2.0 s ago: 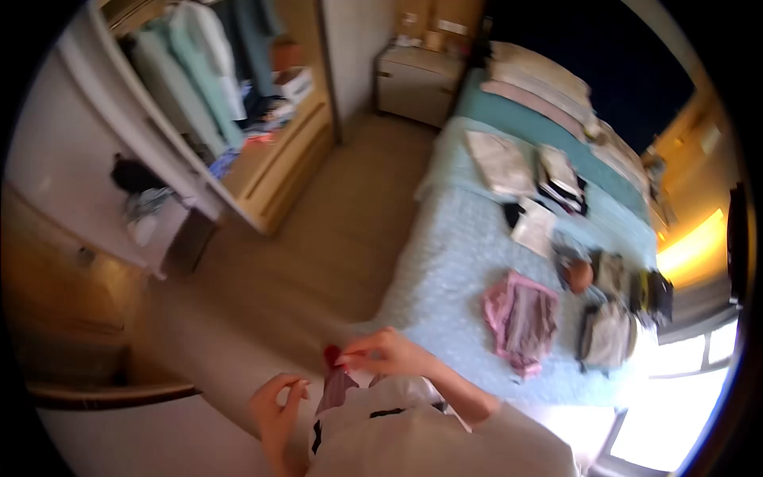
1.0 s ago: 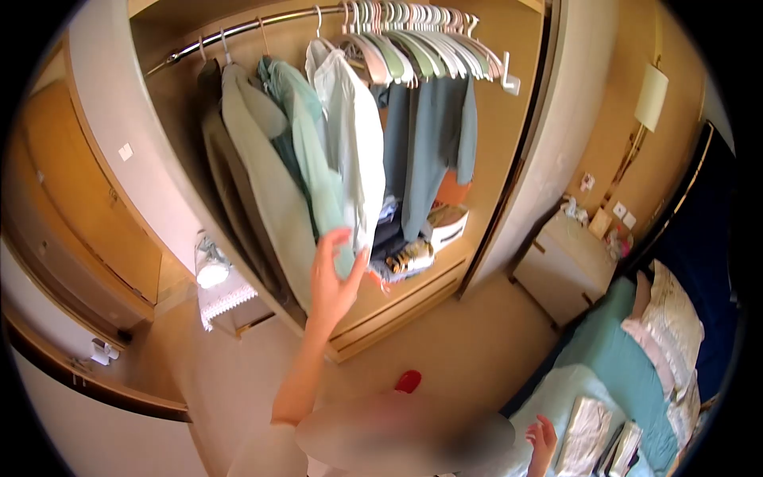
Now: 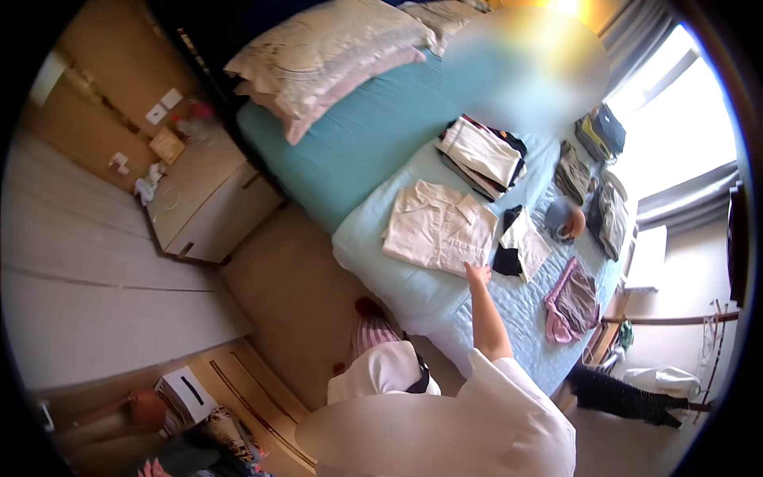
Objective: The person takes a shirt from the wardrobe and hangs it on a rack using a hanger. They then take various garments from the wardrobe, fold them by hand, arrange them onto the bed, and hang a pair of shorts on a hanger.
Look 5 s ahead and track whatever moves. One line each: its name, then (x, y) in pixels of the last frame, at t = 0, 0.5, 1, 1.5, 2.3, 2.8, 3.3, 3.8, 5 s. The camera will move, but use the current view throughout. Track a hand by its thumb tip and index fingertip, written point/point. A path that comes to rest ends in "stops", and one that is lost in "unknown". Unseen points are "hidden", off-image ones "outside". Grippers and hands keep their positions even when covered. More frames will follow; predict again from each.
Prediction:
cream collared shirt: (439, 227) (471, 219) (502, 332) (550, 476) outside outside (653, 436) (686, 363) (714, 324)
left hand: (196, 441)/(176, 441) (382, 204)/(385, 192) (501, 285)/(508, 284) (617, 460)/(621, 465) outside (646, 468)/(646, 468) (675, 403)/(681, 399) (701, 366)/(704, 363) unknown
right hand: (480, 253)/(501, 256) (497, 241)/(502, 229) (546, 374)/(554, 372) outside outside unknown

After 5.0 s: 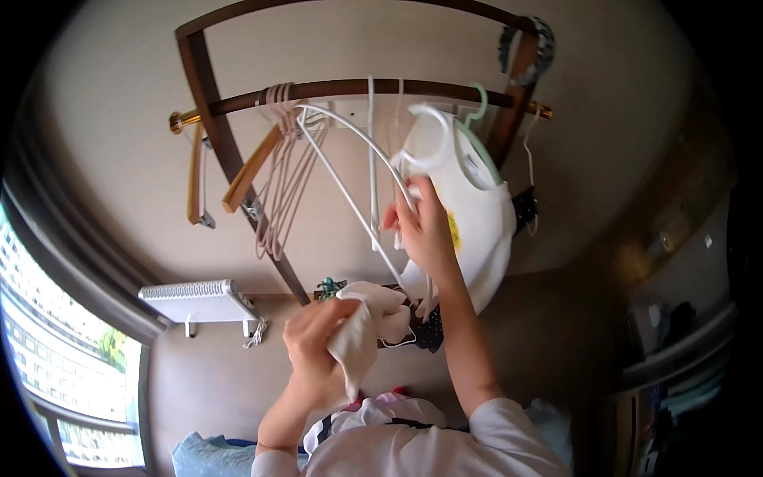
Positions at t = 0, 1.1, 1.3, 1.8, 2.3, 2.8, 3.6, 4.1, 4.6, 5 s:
cream collared shirt: (364, 328) (507, 316) (513, 315) (524, 347) (476, 253) (426, 194) stops
white plastic hanger: (384, 197) (558, 322) (572, 325) (572, 286) (485, 138) (438, 120) hidden hidden hidden hidden
left hand: (369, 330)/(353, 306) (521, 222)/(536, 202) (515, 215)/(529, 197) (519, 253)/(516, 224) (382, 160)/(385, 146) (456, 262)/(431, 228) (492, 322)/(486, 320) (585, 330)/(581, 330) (651, 371)/(650, 373) (661, 424)/(657, 428)
right hand: (401, 198)/(404, 189) (571, 343)/(565, 346) (580, 336)/(580, 340) (566, 267)/(570, 290) (472, 126)/(482, 139) (449, 128)/(463, 126) (503, 320)/(501, 308) (638, 326)/(634, 324) (653, 395)/(652, 395) (669, 430)/(667, 431)

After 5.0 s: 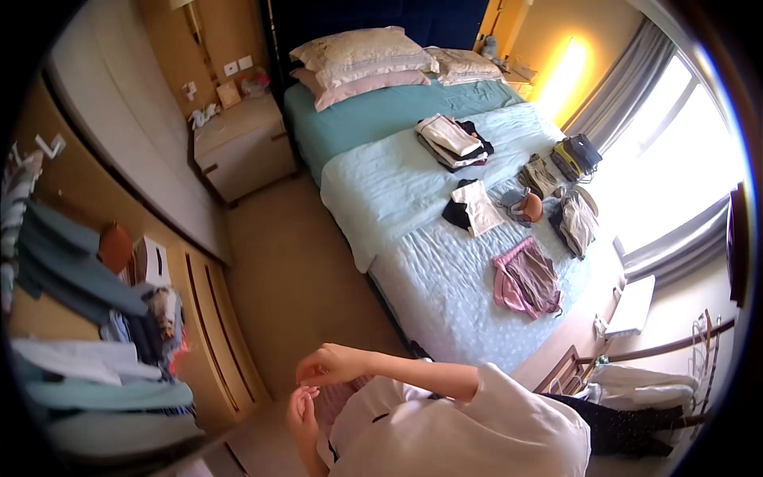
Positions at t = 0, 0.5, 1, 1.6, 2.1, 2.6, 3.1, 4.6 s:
gray-blue long-sleeved top: (69, 265) (69, 265) (69, 265) (49, 250) (53, 251) (38, 275) (58, 244) (43, 272)
white long-sleeved shirt: (83, 360) (83, 360) (83, 360) (83, 360) (78, 416) (83, 459) (104, 446) (90, 426)
left hand: (304, 392)/(305, 382) (242, 279)/(245, 265) (35, 308)/(23, 302) unknown
right hand: (310, 381)/(306, 377) (246, 279)/(247, 277) (83, 251)/(81, 211) (39, 210)/(40, 209) (60, 222)/(62, 220) (76, 332)/(70, 337) (74, 300)/(73, 300) (117, 338)/(110, 350)

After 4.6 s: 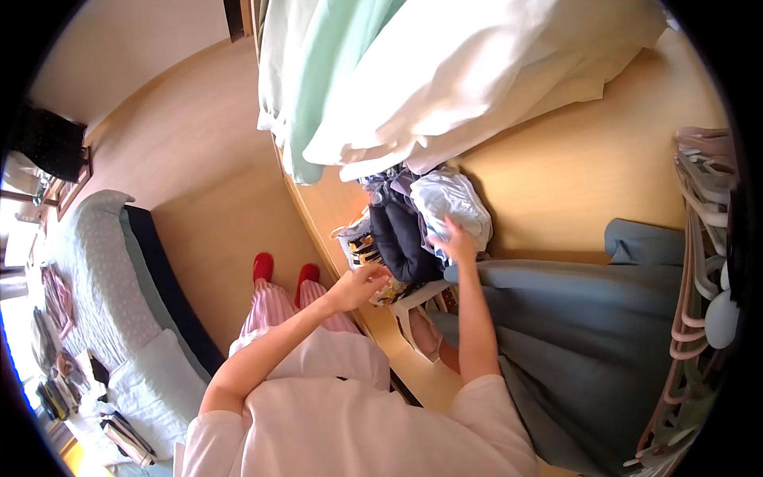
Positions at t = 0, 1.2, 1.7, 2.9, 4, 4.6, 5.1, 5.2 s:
pale blue shorts and top set: (453, 206) (456, 208) (466, 196) (469, 210) stops
white long-sleeved shirt: (477, 83) (477, 83) (477, 83) (477, 83) (503, 40) (426, 71) stops
folded dark navy garment: (397, 238) (397, 238) (397, 238) (413, 232) (401, 238) stops
left hand: (383, 276)/(386, 273) (320, 296)/(325, 296) (321, 287)/(327, 287) (319, 287)/(326, 288) (352, 96)/(328, 62) (217, 181)/(186, 136) (245, 269)/(236, 241) (246, 269)/(237, 242)
right hand: (434, 237)/(451, 214) (444, 234)/(452, 219) (479, 217)/(484, 209) (426, 251)/(437, 235) (423, 200)/(429, 181) (437, 224)/(464, 204) (440, 207)/(448, 196) (443, 207)/(450, 197)

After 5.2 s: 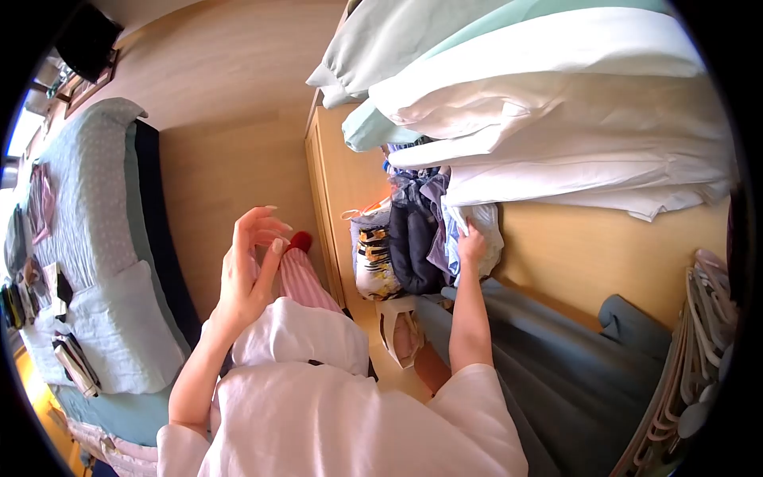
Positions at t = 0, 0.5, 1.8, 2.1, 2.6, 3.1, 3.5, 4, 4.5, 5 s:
pale blue shorts and top set: (477, 233) (403, 267) (97, 378) (80, 361) (121, 335) (106, 348) (89, 351) (38, 253) (79, 222) (57, 230)
left hand: (274, 242)/(274, 209) (358, 299)/(383, 275) (98, 424)/(92, 422) (99, 412)/(93, 409) (122, 381)/(123, 387) (100, 381)/(103, 371) (89, 380)/(94, 372) (35, 301)/(38, 300) (78, 259)/(82, 278) (60, 268)/(60, 281)
right hand: (461, 225)/(471, 218) (428, 295)/(427, 277) (61, 350)/(60, 360) (67, 348)/(68, 359) (116, 330)/(117, 319) (91, 347)/(98, 342) (77, 361)/(79, 355) (26, 261)/(29, 255) (36, 198)/(35, 199) (40, 206)/(40, 205)

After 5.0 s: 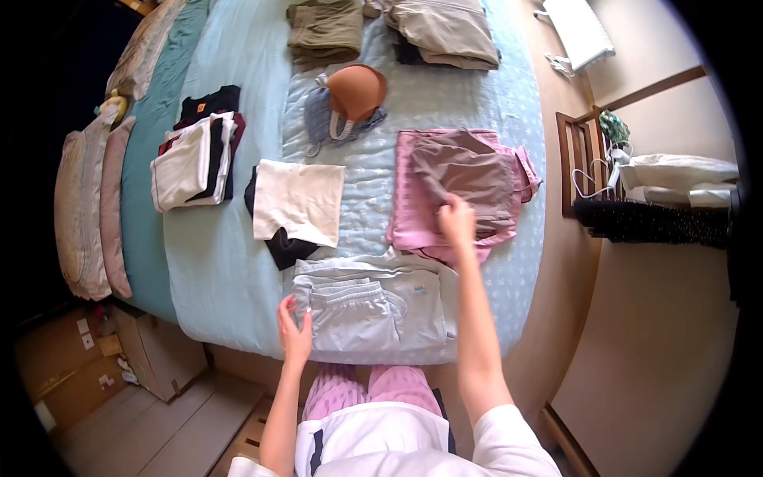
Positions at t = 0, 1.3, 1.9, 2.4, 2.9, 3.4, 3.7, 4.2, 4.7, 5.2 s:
pale blue shorts and top set: (372, 308) (404, 301) (446, 296) (473, 252) (471, 267) (471, 267) (471, 267) hidden hidden hidden
folded mauve garment: (465, 179) (339, 316) (394, 288) (496, 198) (530, 297) hidden hidden hidden hidden hidden
left hand: (308, 311)/(290, 295) (316, 311)/(295, 285) (358, 279)/(355, 228) (481, 163)/(471, 124) (497, 339)/(518, 311) outside outside outside outside outside
right hand: (448, 204)/(451, 192) (440, 316)/(447, 305) (421, 347)/(425, 332) (452, 287)/(456, 284) (441, 365)/(442, 355) outside outside outside outside outside

